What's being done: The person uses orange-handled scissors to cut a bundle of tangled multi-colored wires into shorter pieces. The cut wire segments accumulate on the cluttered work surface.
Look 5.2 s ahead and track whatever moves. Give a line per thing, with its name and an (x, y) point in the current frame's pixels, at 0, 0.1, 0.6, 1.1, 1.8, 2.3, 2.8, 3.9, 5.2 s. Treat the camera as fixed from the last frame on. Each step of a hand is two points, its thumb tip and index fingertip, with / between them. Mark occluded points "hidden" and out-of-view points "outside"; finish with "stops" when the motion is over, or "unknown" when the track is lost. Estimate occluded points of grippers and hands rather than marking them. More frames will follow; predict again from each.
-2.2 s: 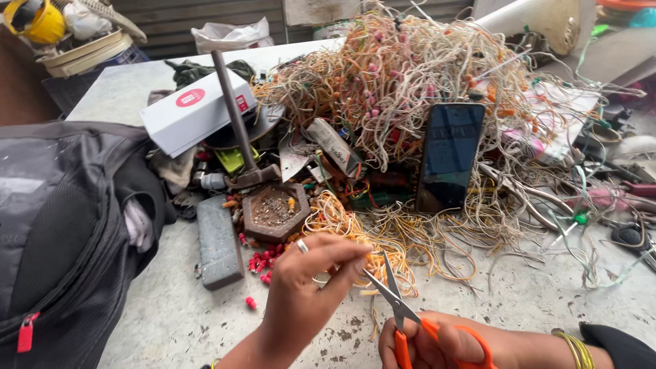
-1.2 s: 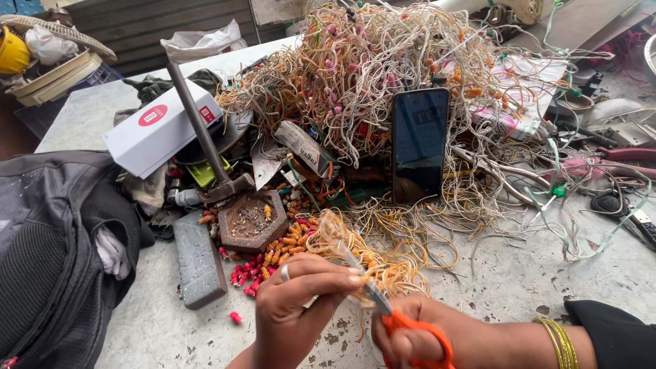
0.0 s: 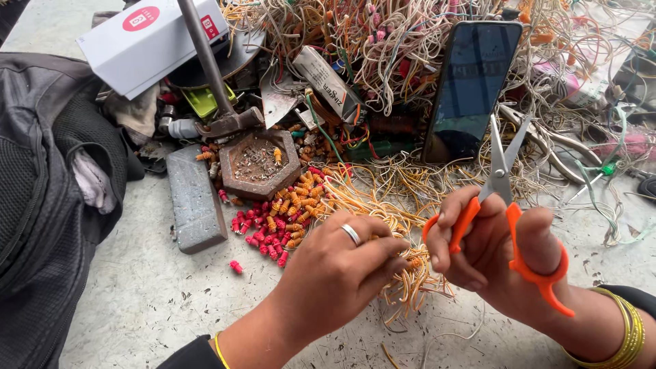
orange-handled scissors: (500, 200) (492, 203) (456, 208) (449, 217) (437, 248) (438, 253) (404, 292) (422, 295) (413, 277)
small bundle of orange and white wires: (395, 241) (390, 240) (383, 243) (384, 242) (376, 226) (362, 230) (394, 263) (387, 225) (401, 221)
left hand: (400, 268)/(400, 247) (405, 278)/(409, 260) (366, 270)/(384, 262) (358, 267)/(366, 264) (370, 239)/(371, 232) (363, 254)/(364, 238) (377, 262)/(379, 250) (374, 242)/(378, 226) (389, 258)/(393, 241)
right hand: (554, 210)/(448, 221) (540, 223)/(436, 227) (466, 226)/(409, 227) (447, 247)/(403, 230) (420, 304)/(392, 249) (389, 282)/(385, 256) (418, 276)/(376, 298) (438, 277)/(390, 313) (457, 291)/(383, 318)

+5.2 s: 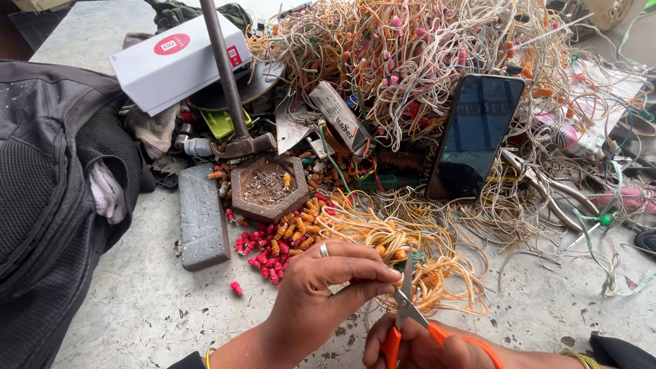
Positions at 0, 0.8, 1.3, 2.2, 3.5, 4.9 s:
orange-handled scissors: (408, 313) (405, 313) (441, 287) (500, 249) (463, 261) (450, 271)
small bundle of orange and white wires: (400, 254) (388, 256) (366, 259) (389, 260) (382, 251) (375, 243)
left hand: (386, 290)/(391, 274) (381, 285)/(386, 272) (296, 227)/(300, 218) (406, 294)/(410, 277) (388, 287)/(398, 273) (390, 266)/(385, 248)
right hand: (452, 332)/(375, 353) (416, 355)/(412, 366) (449, 322)/(421, 327) (489, 272)/(444, 232) (439, 303)/(416, 250) (422, 318)/(407, 260)

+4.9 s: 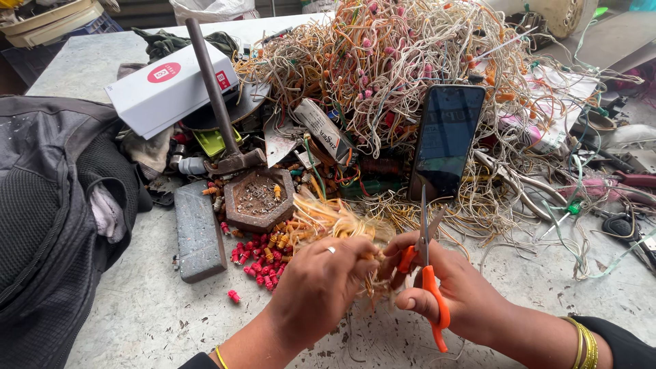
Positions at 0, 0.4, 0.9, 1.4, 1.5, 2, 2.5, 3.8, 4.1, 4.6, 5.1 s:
orange-handled scissors: (425, 261) (446, 268) (390, 306) (393, 301) (393, 299) (394, 310) (471, 253) (421, 275) (416, 287) (395, 300) (395, 295)
small bundle of orange and white wires: (357, 241) (359, 258) (374, 250) (375, 245) (375, 244) (371, 260) (365, 263) (361, 258) (364, 262) (372, 245) (380, 244)
left hand: (370, 260)/(364, 245) (356, 254)/(355, 244) (351, 257)/(355, 241) (372, 283)/(377, 268) (373, 281)/(377, 267) (358, 264)/(359, 251) (337, 262)/(341, 249) (340, 241)/(340, 229) (344, 242)/(343, 234) (362, 261)/(361, 253) (370, 272)/(369, 261)
right hand: (401, 306)/(388, 256) (418, 316)/(398, 254) (420, 333)/(380, 359) (419, 332)/(375, 347) (411, 332)/(382, 350) (392, 343)/(405, 350) (460, 296)/(410, 262) (404, 322)/(380, 248) (436, 330)/(382, 312) (414, 326)/(382, 341) (402, 326)/(388, 335)

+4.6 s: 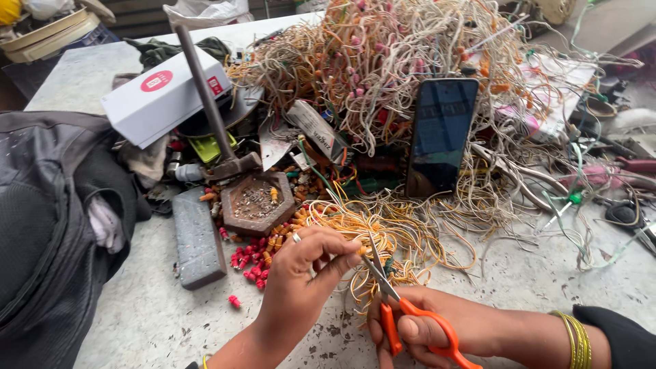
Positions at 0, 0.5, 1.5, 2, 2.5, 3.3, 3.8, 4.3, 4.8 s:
orange-handled scissors: (393, 298) (392, 293) (456, 234) (443, 243) (438, 244) (425, 251) (447, 260) (392, 298) (396, 292)
small bundle of orange and white wires: (369, 244) (376, 242) (373, 252) (367, 258) (369, 256) (368, 256) (366, 259) (366, 249) (369, 232)
left hand: (358, 261)/(357, 253) (367, 271)/(366, 260) (358, 255)/(366, 237) (360, 252)/(357, 239) (351, 259)/(365, 240) (355, 246)/(353, 237) (345, 237)/(341, 231) (351, 248)/(346, 242) (368, 272)/(364, 268)
right hand: (410, 324)/(382, 340) (399, 324)/(388, 333) (428, 256)/(409, 224) (415, 278)/(398, 232) (408, 279)/(395, 229) (396, 294)/(387, 233) (416, 311)/(387, 258) (404, 302)/(392, 342) (419, 324)/(395, 339)

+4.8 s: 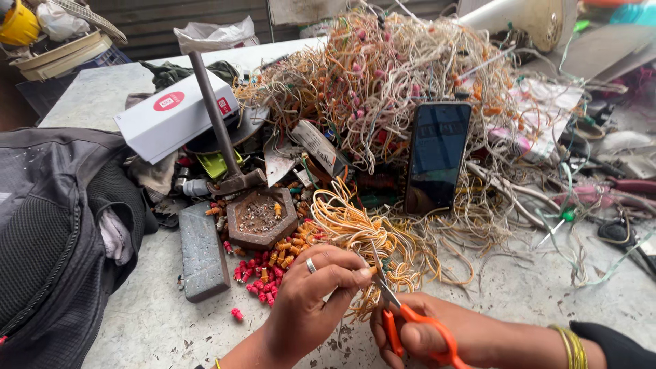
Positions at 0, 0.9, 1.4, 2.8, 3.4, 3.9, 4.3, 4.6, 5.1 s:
orange-handled scissors: (393, 302) (417, 275) (451, 266) (408, 306) (394, 309) (394, 306) (395, 305) (395, 306) (395, 321)
small bundle of orange and white wires: (367, 244) (355, 262) (369, 267) (382, 261) (364, 256) (398, 272) (409, 270) (408, 268) (382, 255)
left hand: (366, 282)/(361, 278) (297, 240)/(296, 223) (349, 266)/(345, 232) (351, 257)/(349, 249) (332, 245)/(330, 236) (365, 282)/(367, 269) (372, 290)/(377, 278) (369, 287)/(377, 278) (305, 249)/(309, 238)
right hand: (414, 332)/(392, 349) (406, 309)/(406, 306) (416, 300)/(405, 253) (382, 339)/(381, 285) (397, 363)/(374, 342) (434, 331)/(386, 354) (426, 345)/(381, 340) (410, 352)/(394, 342) (395, 368)/(408, 354)

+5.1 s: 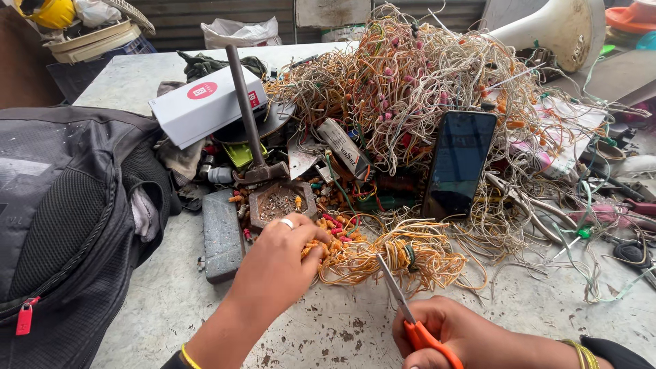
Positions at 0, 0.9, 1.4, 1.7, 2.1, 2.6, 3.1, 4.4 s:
orange-handled scissors: (410, 321) (533, 302) (464, 273) (453, 277) (453, 274) (435, 288) (431, 282) (422, 290)
small bundle of orange and white wires: (402, 256) (415, 274) (414, 288) (402, 284) (403, 287) (403, 285) (401, 279) (384, 286)
left hand: (327, 244)/(331, 234) (391, 287)/(404, 270) (390, 299)/(398, 286) (386, 289)/(390, 263) (380, 281)/(374, 275) (398, 301)/(392, 286) (392, 301)/(391, 284) (374, 281)/(382, 264)
right hand: (410, 365)/(421, 354) (496, 354)/(466, 278) (419, 311)/(423, 256) (414, 302)/(417, 264) (408, 299)/(415, 249) (408, 299)/(409, 258) (404, 289)/(408, 253) (435, 335)/(396, 316)

